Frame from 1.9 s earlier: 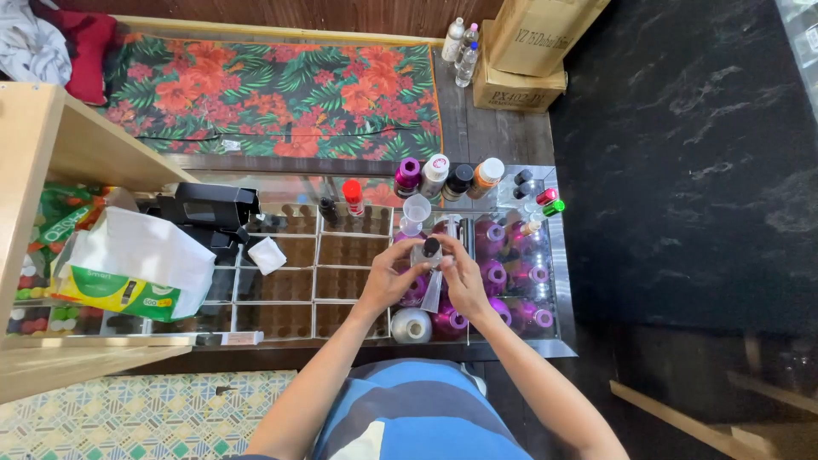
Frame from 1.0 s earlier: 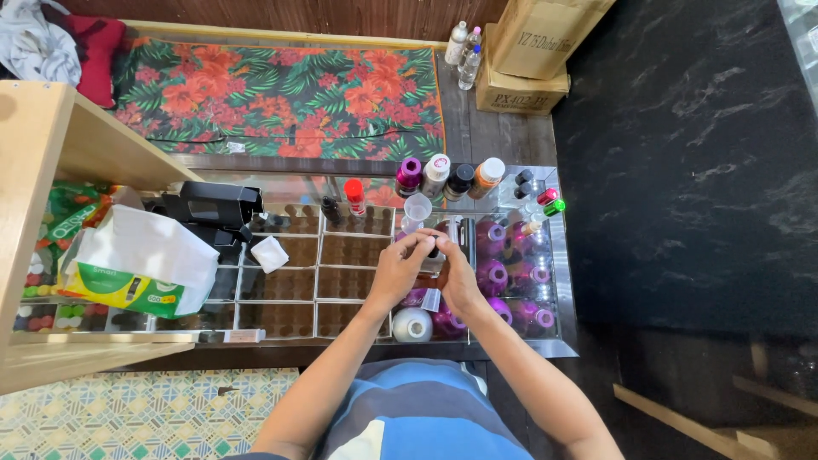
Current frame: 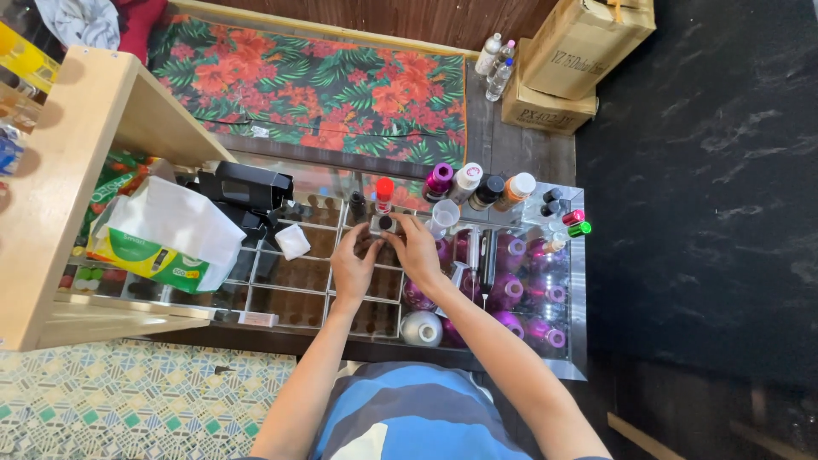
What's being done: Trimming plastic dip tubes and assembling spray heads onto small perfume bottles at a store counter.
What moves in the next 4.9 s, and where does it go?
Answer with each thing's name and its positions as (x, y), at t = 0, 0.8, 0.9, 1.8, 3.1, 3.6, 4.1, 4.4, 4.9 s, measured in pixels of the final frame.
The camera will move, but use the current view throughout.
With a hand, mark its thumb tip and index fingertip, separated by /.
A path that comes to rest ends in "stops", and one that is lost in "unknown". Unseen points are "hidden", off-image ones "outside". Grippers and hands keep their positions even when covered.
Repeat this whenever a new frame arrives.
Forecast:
large clear measuring cylinder: (442, 218) (444, 217) (444, 217) (425, 237) (407, 240) stops
small clear measuring cylinder: (454, 280) (454, 280) (454, 280) (454, 280) (463, 258) (446, 254) (446, 252) (442, 256) (436, 256)
purple bottle cap: (444, 171) (444, 171) (444, 171) (444, 171) (444, 171) (444, 171) (444, 171) (444, 171) (442, 192)
clear syringe with long needle: (474, 249) (474, 249) (474, 249) (474, 249) (474, 249) (492, 256) (515, 248) stops
dark syringe with long needle: (486, 257) (486, 257) (486, 257) (486, 257) (486, 257) (486, 257) (511, 257) (510, 244) (510, 244)
left hand: (381, 241)/(367, 224) (413, 257)/(404, 253) (429, 257)/(419, 239) (433, 248)/(423, 231) (418, 256)/(405, 256) (421, 262)/(409, 262) (455, 260)/(442, 260) (445, 265)/(436, 268) (438, 266)/(429, 264)
right hand: (384, 234)/(389, 216) (441, 238)/(463, 220) (431, 230)/(457, 206) (468, 247)/(479, 250) (451, 265)/(458, 257) (467, 263)/(471, 242) (504, 265)/(507, 246) (470, 244)/(474, 230) (441, 206)/(444, 195)

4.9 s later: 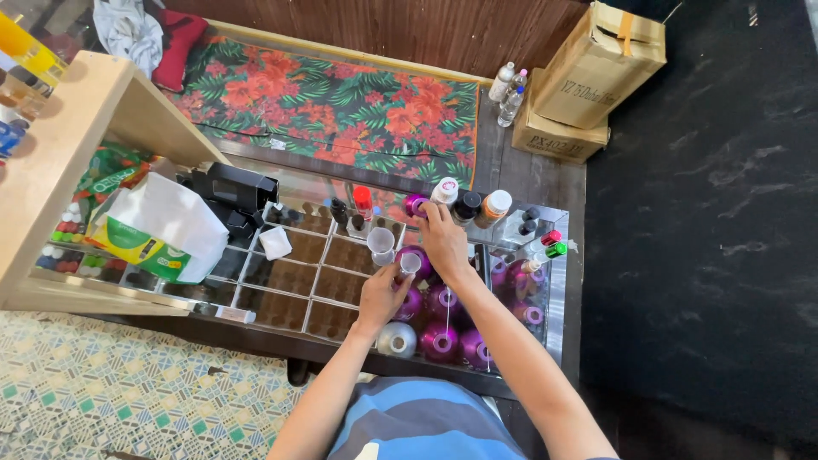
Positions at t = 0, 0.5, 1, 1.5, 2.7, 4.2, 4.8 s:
small clear measuring cylinder: (408, 266) (419, 257) (430, 243) stops
purple metal bottle: (415, 206) (439, 261) (440, 268) (440, 268) (439, 273) stops
purple bottle cap: (419, 204) (443, 258) (444, 262) (444, 262) (447, 267) (467, 261) (466, 262)
left hand: (412, 277)/(404, 274) (416, 272)/(413, 263) (427, 257)/(421, 254) (421, 271)/(428, 260) (443, 288)/(438, 259) stops
right hand: (416, 218)/(420, 207) (434, 268)/(442, 263) (431, 269)/(451, 251) (429, 269)/(451, 254) (438, 275)/(446, 252) (467, 270)/(473, 268) (444, 253)/(452, 239)

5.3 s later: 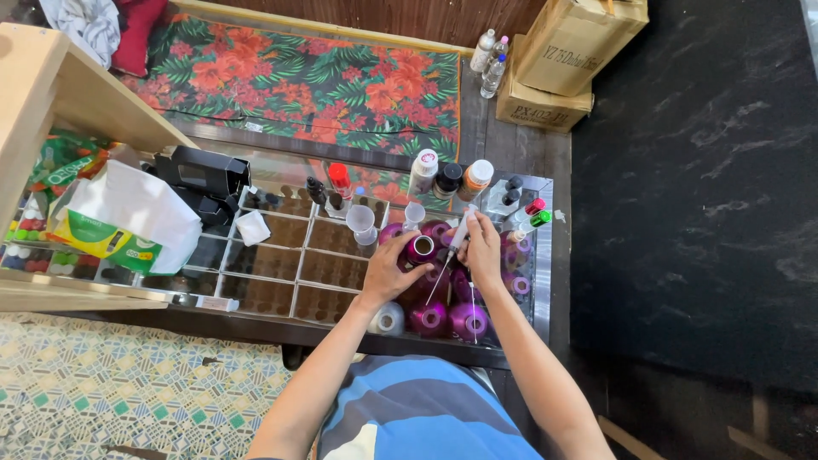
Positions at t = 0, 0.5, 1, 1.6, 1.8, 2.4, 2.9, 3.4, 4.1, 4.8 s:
clear syringe with long needle: (461, 230) (487, 200) (483, 189) (441, 233) (446, 233) (442, 229) (437, 228) stops
right hand: (473, 218)/(464, 211) (501, 193)/(505, 175) (502, 179)/(495, 159) (449, 225)/(429, 222) (450, 231)/(432, 224) (442, 227)/(427, 219) (444, 228)/(425, 219) (437, 226)/(423, 219) (438, 226)/(422, 215) (435, 224)/(422, 212)

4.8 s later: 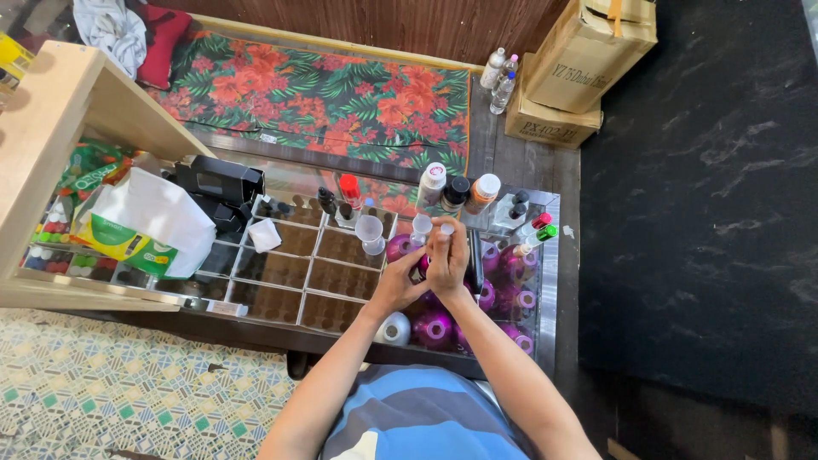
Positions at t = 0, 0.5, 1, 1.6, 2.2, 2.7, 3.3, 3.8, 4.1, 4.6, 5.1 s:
small clear measuring cylinder: (421, 229) (421, 229) (421, 229) (421, 229) (421, 229) (420, 230) (413, 238) (413, 250) (410, 252) (416, 258) (419, 250)
clear syringe with long needle: (445, 233) (443, 235) (448, 235) (460, 233) (460, 225) (459, 217) (486, 221) (486, 207) (481, 207) (480, 189) (482, 169)
left hand: (439, 280)/(433, 247) (438, 280)/(434, 247) (442, 282)/(434, 247) (446, 284)/(434, 244) (414, 257)/(423, 245) (421, 249)/(408, 221) (416, 250)/(413, 234) (414, 260)/(412, 245) (413, 265)/(412, 250) (417, 270)/(414, 255) (420, 266)/(418, 254)
right hand: (442, 234)/(430, 222) (442, 236)/(431, 218) (456, 234)/(435, 226) (467, 233)/(446, 223) (456, 232)/(450, 215) (453, 227)/(450, 208) (490, 229)/(477, 204) (516, 218)/(475, 199) (520, 208)/(464, 220) (511, 174)/(468, 204) (515, 145)/(473, 182)

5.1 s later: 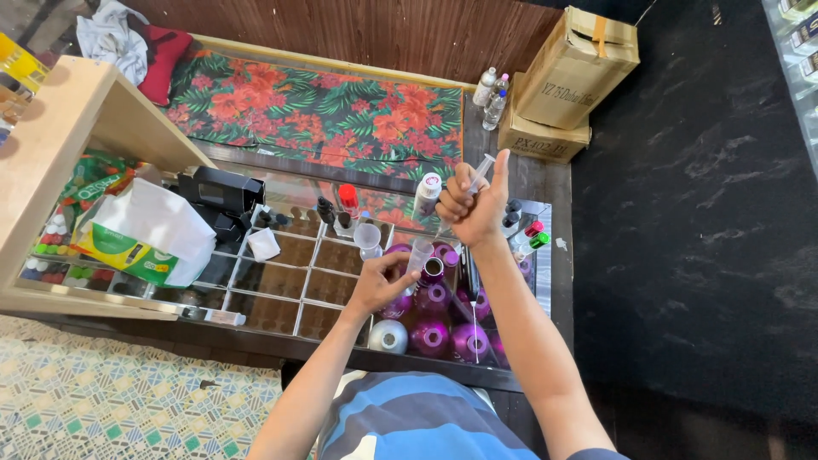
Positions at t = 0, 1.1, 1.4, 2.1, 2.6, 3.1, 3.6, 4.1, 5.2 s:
clear syringe with long needle: (478, 178) (469, 218) (473, 222) (488, 232) (489, 236) (497, 236) stops
right hand: (509, 155)/(470, 190) (498, 211)/(454, 230) (496, 213)/(458, 234) (512, 225)/(469, 243) (513, 232)/(470, 246) (520, 232)/(478, 246) (525, 228)/(483, 243) stops

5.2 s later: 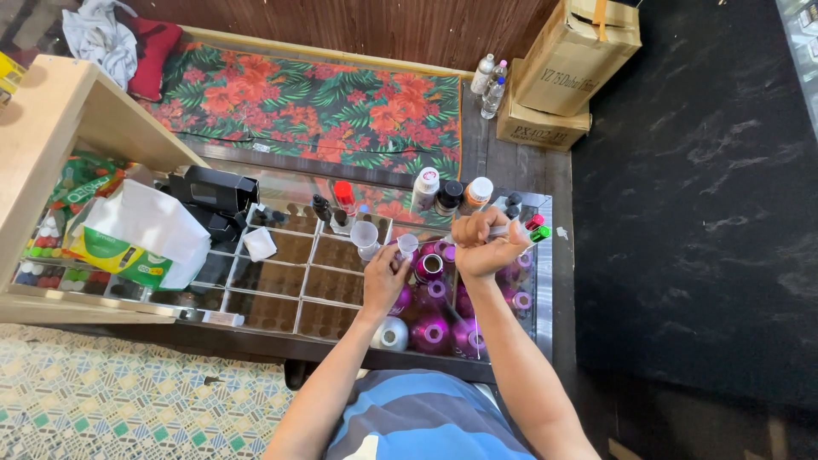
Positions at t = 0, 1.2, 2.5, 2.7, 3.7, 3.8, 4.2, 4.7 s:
clear syringe with long needle: (498, 231) (495, 232) (491, 231) (491, 230) (498, 234) (492, 237) (463, 237) (452, 240)
left hand: (409, 260)/(403, 248) (410, 260)/(404, 249) (410, 260)/(404, 249) (410, 261)/(404, 250) (412, 251)/(407, 245) (414, 250)/(408, 245) (412, 268)/(414, 257) (434, 287)/(426, 254)
right hand: (519, 223)/(484, 238) (515, 222)/(485, 237) (509, 221)/(488, 233) (508, 219)/(493, 220) (521, 228)/(516, 209) (515, 233)/(509, 213) (470, 239)/(458, 225) (457, 238)/(442, 233)

